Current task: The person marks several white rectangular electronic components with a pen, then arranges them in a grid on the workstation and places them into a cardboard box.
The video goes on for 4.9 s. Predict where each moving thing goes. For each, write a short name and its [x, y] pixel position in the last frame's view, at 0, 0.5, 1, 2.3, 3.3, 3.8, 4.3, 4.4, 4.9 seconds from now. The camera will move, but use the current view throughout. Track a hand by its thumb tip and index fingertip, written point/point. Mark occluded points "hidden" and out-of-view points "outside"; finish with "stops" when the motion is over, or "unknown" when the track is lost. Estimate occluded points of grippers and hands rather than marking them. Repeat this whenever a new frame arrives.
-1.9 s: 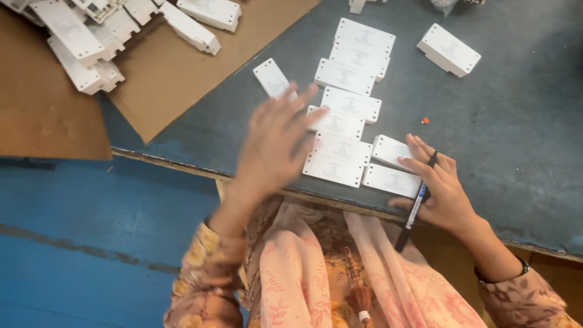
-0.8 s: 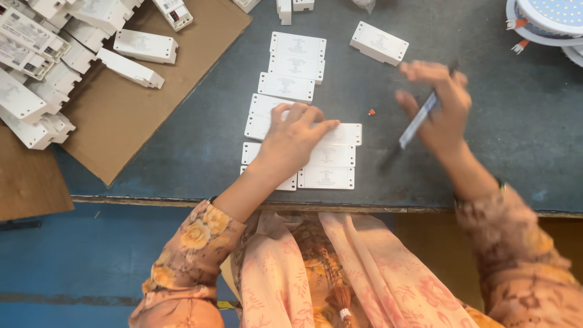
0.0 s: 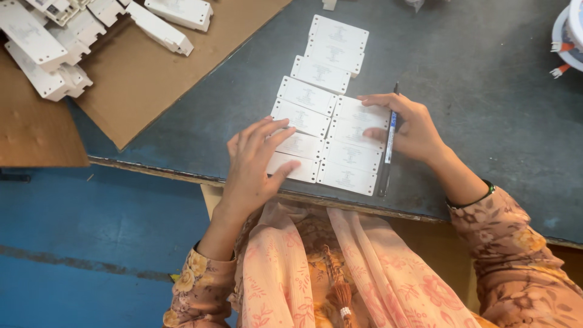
black marker pen: [390, 141] [394, 116] [343, 69] [399, 170] [407, 165] [369, 144] [362, 154] stops
white rectangular component: [295, 169] [295, 169] [279, 166] [280, 170] [280, 169] [275, 168] [281, 171] [283, 172] [280, 177]
white rectangular component: [299, 145] [299, 145] [278, 140] [278, 146] [278, 147] [279, 146] [284, 148] [285, 149] [282, 152]
white rectangular component: [302, 119] [302, 119] [297, 123] [294, 125] [294, 125] [294, 125] [293, 127] stops
white rectangular component: [307, 96] [307, 96] [300, 100] [299, 103] [299, 103] [299, 103] [300, 104] [301, 104] [292, 104]
white rectangular component: [321, 75] [321, 75] [315, 80] stops
white rectangular component: [333, 56] [333, 56] [322, 57] stops
white rectangular component: [339, 34] [339, 34] [327, 37] stops
white rectangular component: [347, 178] [347, 178] [347, 178] [347, 178] [347, 178] [327, 184] [331, 184] stops
white rectangular component: [352, 156] [352, 156] [352, 156] [352, 156] [352, 156] [337, 164] stops
white rectangular component: [355, 134] [355, 134] [355, 134] [355, 134] [355, 134] [344, 141] stops
white rectangular component: [361, 112] [357, 119] [357, 119] [357, 119] [357, 119] [349, 119] [344, 121] stops
left hand: [301, 167]/[292, 130] [325, 202]/[331, 167] [312, 187]/[331, 176] [307, 192]/[308, 180] [306, 194]/[297, 172] [284, 176]/[258, 143] [292, 175]/[263, 139] [293, 176]/[263, 139] [291, 175]/[258, 139]
right hand: [362, 134]/[366, 103] [365, 102]/[378, 63] [324, 65]/[330, 34] [375, 179]/[381, 127] [377, 169]/[391, 116] [341, 152]/[345, 103] [338, 157]/[336, 116] stops

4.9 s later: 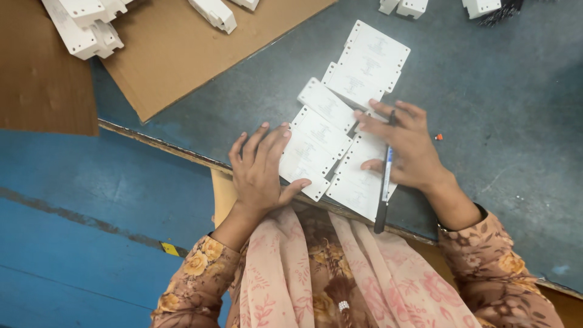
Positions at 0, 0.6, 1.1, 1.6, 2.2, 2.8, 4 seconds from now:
black marker pen: [387, 173] [396, 127] [403, 66] [477, 44] [389, 190] [439, 138] [410, 100]
white rectangular component: [303, 180] [304, 179] [305, 178] [301, 171] [296, 165] [299, 169] [299, 169]
white rectangular component: [378, 46] [378, 46] [378, 41] [390, 20] stops
white rectangular component: [354, 197] [358, 197] [358, 197] [358, 197] [354, 184] [353, 191] [353, 191]
white rectangular component: [375, 130] [387, 132] [387, 132] [387, 132] [388, 121] [384, 124] [384, 124]
left hand: [311, 177]/[284, 134] [311, 174]/[285, 133] [310, 171]/[285, 131] [299, 163]/[278, 113] [300, 93]/[307, 64] [259, 178]/[238, 148] [298, 228]/[301, 176]
right hand: [360, 167]/[363, 126] [379, 109]/[394, 76] [384, 44]/[393, 25] [450, 3]/[465, 1] [396, 156]/[415, 135] [433, 95]/[443, 64] [386, 83]/[396, 45]

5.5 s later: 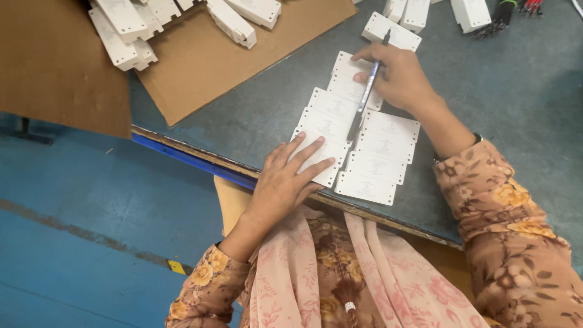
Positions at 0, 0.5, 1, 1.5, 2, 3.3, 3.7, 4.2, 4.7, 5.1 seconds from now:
black marker pen: [368, 88] [419, 100] [413, 124] [389, 128] [378, 123] [414, 149] [414, 148] [495, 152] [427, 126] [368, 171]
white rectangular component: [314, 171] [314, 171] [314, 171] [305, 167] [296, 161] [298, 164] [299, 163] stops
white rectangular component: [321, 149] [321, 149] [321, 149] [317, 146] [310, 142] stops
white rectangular component: [333, 107] [333, 107] [333, 107] [333, 107] [324, 99] stops
white rectangular component: [351, 90] [351, 90] [351, 90] [346, 87] [336, 80] stops
white rectangular component: [356, 69] [404, 77] [397, 105] [390, 104] [381, 98] [386, 103] [386, 101] [391, 102] stops
white rectangular component: [366, 188] [366, 188] [366, 188] [366, 188] [357, 186] [349, 181] stops
white rectangular component: [376, 168] [376, 168] [376, 168] [376, 168] [376, 168] [360, 161] stops
white rectangular component: [385, 148] [385, 148] [385, 148] [385, 148] [385, 148] [370, 141] stops
white rectangular component: [391, 126] [391, 126] [391, 126] [384, 127] [375, 124] [378, 121] stops
left hand: [320, 187]/[333, 160] [321, 187]/[333, 159] [323, 189]/[334, 159] [347, 196]/[359, 176] [338, 194]/[347, 170] [288, 59]/[316, 50] [292, 59]/[317, 50] [276, 143]/[271, 106] [290, 186]/[276, 167] [305, 179]/[286, 169]
right hand: [357, 77]/[360, 57] [408, 89]/[413, 69] [397, 113]/[401, 90] [371, 118]/[376, 95] [369, 106]/[377, 85] [413, 120]/[424, 98] [414, 120]/[425, 97] [486, 113]/[456, 90] [354, 127]/[358, 123] [306, 164]/[312, 162]

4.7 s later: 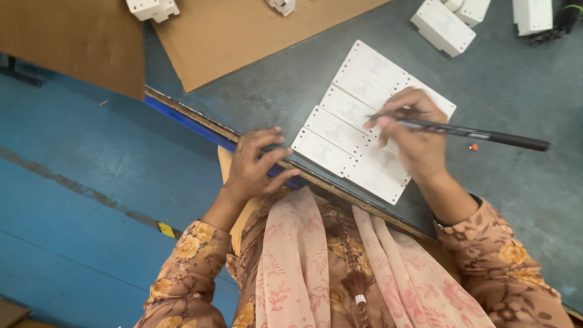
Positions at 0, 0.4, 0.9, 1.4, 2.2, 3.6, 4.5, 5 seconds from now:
black marker pen: [460, 132] [390, 169] [391, 185] [394, 185] [397, 183] [400, 183] [407, 173] [406, 163]
left hand: [301, 170]/[291, 150] [317, 165]/[300, 153] [320, 172]/[309, 159] [319, 173]/[310, 160] [320, 173]/[310, 161] [319, 174]/[310, 161] [320, 172]/[310, 159] [335, 164]/[314, 125]
right hand: [381, 120]/[386, 117] [325, 153]/[332, 151] [327, 163]/[335, 161] [327, 163]/[338, 161] [328, 163]/[338, 160] [328, 160]/[341, 160] [332, 156]/[347, 157] [336, 147]/[349, 144]

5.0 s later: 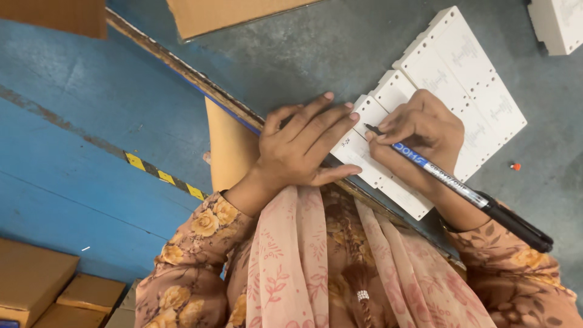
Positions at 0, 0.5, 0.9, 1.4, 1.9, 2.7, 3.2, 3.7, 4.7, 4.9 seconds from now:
black marker pen: [455, 186] [453, 187] [455, 189] [455, 189] [456, 188] [462, 188] [508, 157] [481, 168] [484, 170] [487, 168]
left hand: [366, 164]/[352, 111] [363, 167]/[351, 113] [363, 167]/[350, 114] [363, 167]/[350, 114] [363, 168]/[350, 113] [362, 167]/[350, 112] [376, 176]/[366, 97] [382, 173]/[371, 97] stops
right hand: [369, 140]/[388, 142] [366, 139]/[385, 141] [367, 139]/[385, 142] [367, 140]/[387, 143] [371, 138]/[389, 141] [372, 136]/[389, 141] [409, 112]/[427, 117] [393, 126]/[408, 123] stops

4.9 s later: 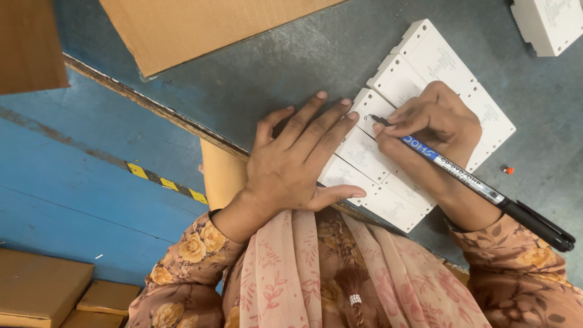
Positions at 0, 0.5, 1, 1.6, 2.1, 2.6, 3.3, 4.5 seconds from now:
black marker pen: [470, 181] [472, 182] [472, 180] [519, 135] [493, 153] [492, 154] [501, 152] [500, 150]
left hand: [366, 189]/[349, 113] [367, 189]/[349, 112] [367, 188]/[348, 112] [375, 177]/[360, 85] [381, 168]/[372, 82] stops
right hand: [378, 136]/[392, 137] [378, 138]/[394, 138] [379, 134]/[394, 135] [417, 98]/[438, 101] [395, 105]/[412, 106] [394, 106]/[412, 110] [399, 110]/[414, 112] [400, 97]/[417, 106]

